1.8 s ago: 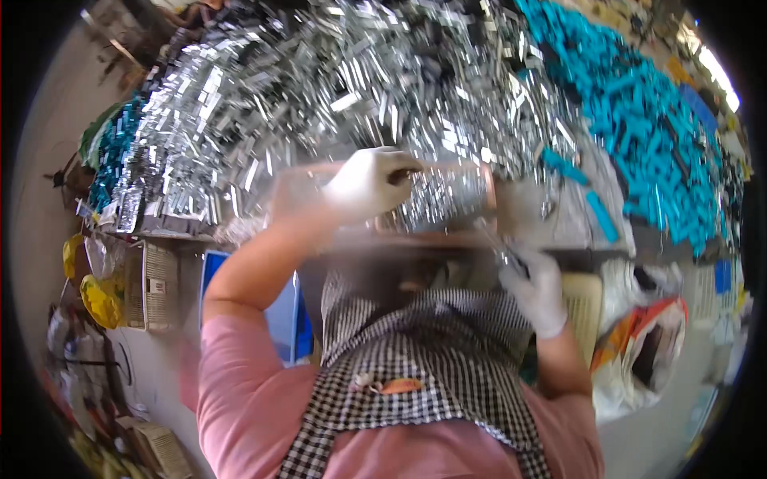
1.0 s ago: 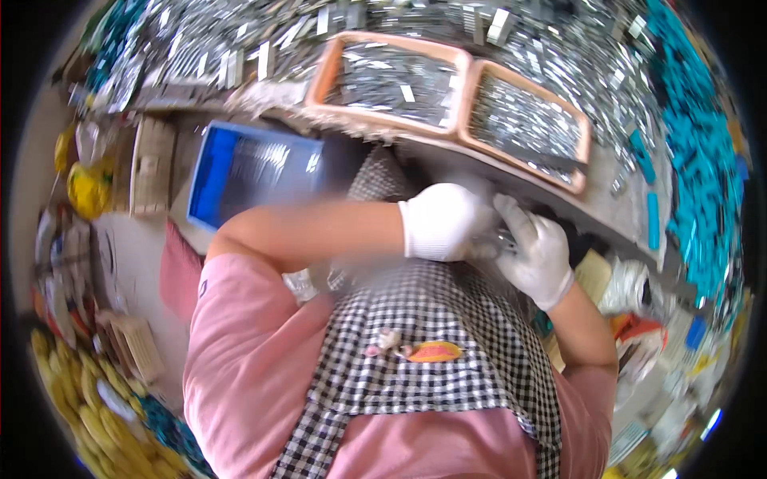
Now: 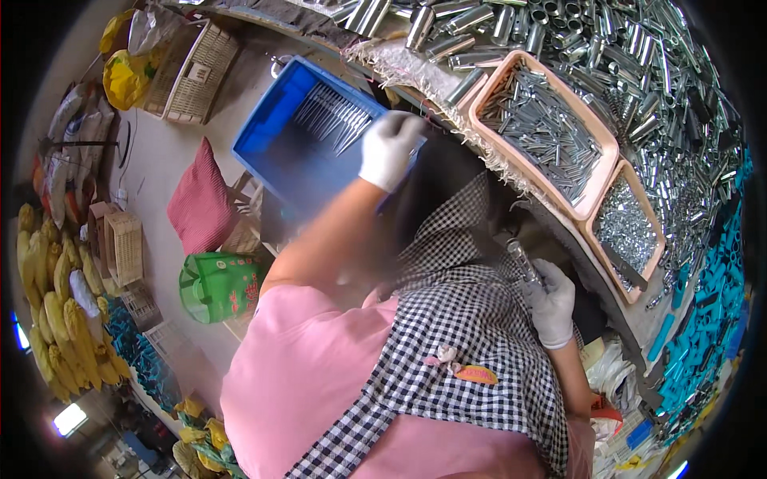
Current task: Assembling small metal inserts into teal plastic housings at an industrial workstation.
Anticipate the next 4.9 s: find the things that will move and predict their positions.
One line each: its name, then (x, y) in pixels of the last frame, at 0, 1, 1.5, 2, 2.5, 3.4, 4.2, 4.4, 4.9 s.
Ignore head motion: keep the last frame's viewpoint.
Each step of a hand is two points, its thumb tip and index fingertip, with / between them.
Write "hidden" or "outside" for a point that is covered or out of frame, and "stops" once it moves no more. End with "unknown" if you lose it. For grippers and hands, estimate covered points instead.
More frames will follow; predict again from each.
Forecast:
metal valve assembly with black grip: (524, 265) (520, 265) (531, 266) (543, 287) (558, 295) (569, 296) (612, 328) (612, 331) (594, 314)
teal plastic housing: (679, 287) (679, 287) (679, 287) (679, 287) (679, 287) (679, 287) (679, 287) (671, 291) (636, 305)
long thin metal rod: hidden hidden (458, 156) (522, 225) (544, 246) (566, 255) hidden hidden hidden
left hand: (419, 133)/(412, 127) (362, 136)/(361, 134) (460, 145)/(460, 124) (517, 195)/(515, 196) (545, 216)/(544, 222) (572, 262)/(567, 264) (654, 289)/(671, 274) (666, 255)/(675, 248) (619, 270)/(626, 259)
right hand: (522, 285)/(527, 267) (516, 283)/(530, 265) (526, 287)/(541, 266) (537, 307)/(554, 292) (551, 310)/(565, 300) (560, 313)/(573, 301) (602, 331)/(612, 331) (602, 340)/(610, 333) (585, 322)/(596, 314)

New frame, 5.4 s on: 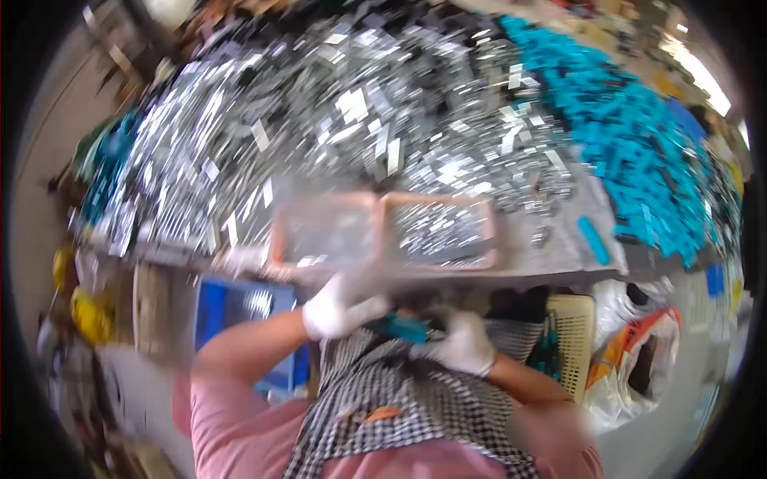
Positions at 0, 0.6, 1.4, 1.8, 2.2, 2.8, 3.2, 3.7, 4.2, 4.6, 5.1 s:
metal valve assembly with black grip: (436, 334) (423, 331) (432, 313) hidden hidden hidden hidden (456, 324) hidden hidden hidden
teal plastic housing: (400, 327) (381, 330) (410, 307) (409, 296) (414, 311) (419, 307) (427, 326) (424, 316) (446, 303) (443, 286) (447, 293)
short metal tube: hidden hidden hidden (335, 220) (393, 280) hidden hidden hidden hidden hidden hidden
left hand: (388, 304)/(391, 305) (355, 313)/(361, 322) (330, 236)/(333, 226) (329, 228)/(334, 220) (390, 272)/(390, 279) (401, 299)/(398, 293) (412, 321)/(405, 313) (408, 330)/(410, 297) (409, 237)/(405, 231) (409, 236)/(399, 235) (422, 288)/(423, 278)
right hand: (410, 354)/(422, 314) (406, 355)/(409, 327) (417, 330)/(425, 315) (415, 319)/(429, 302) (406, 329)/(412, 302) (420, 323)/(427, 293) (419, 338)/(428, 318) (441, 332)/(440, 293) (464, 332)/(468, 299) (460, 315)/(462, 285) (445, 313)/(447, 282)

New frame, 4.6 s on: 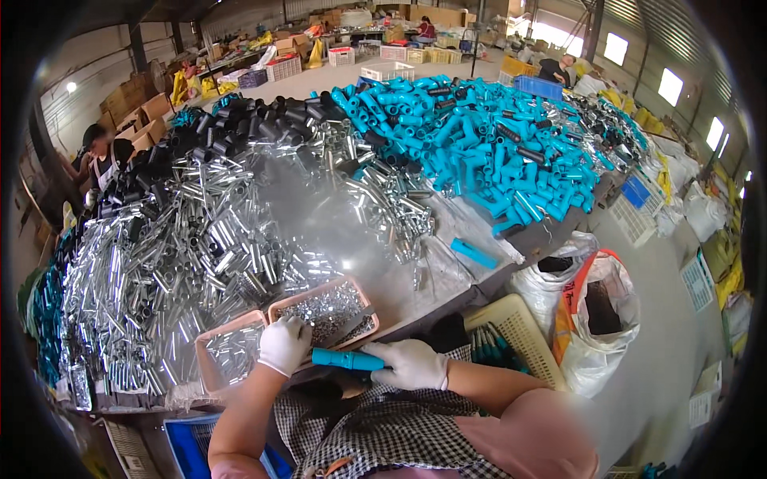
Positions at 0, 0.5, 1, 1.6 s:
teal plastic housing: (348, 359) (355, 363) (362, 380) (369, 387)
left hand: (307, 328)/(299, 330) (329, 367)/(327, 359) (340, 396)/(339, 372) (351, 400)/(347, 386)
right hand: (375, 376)/(365, 351) (360, 379)/(350, 354) (379, 392)/(360, 373) (385, 399)/(360, 365)

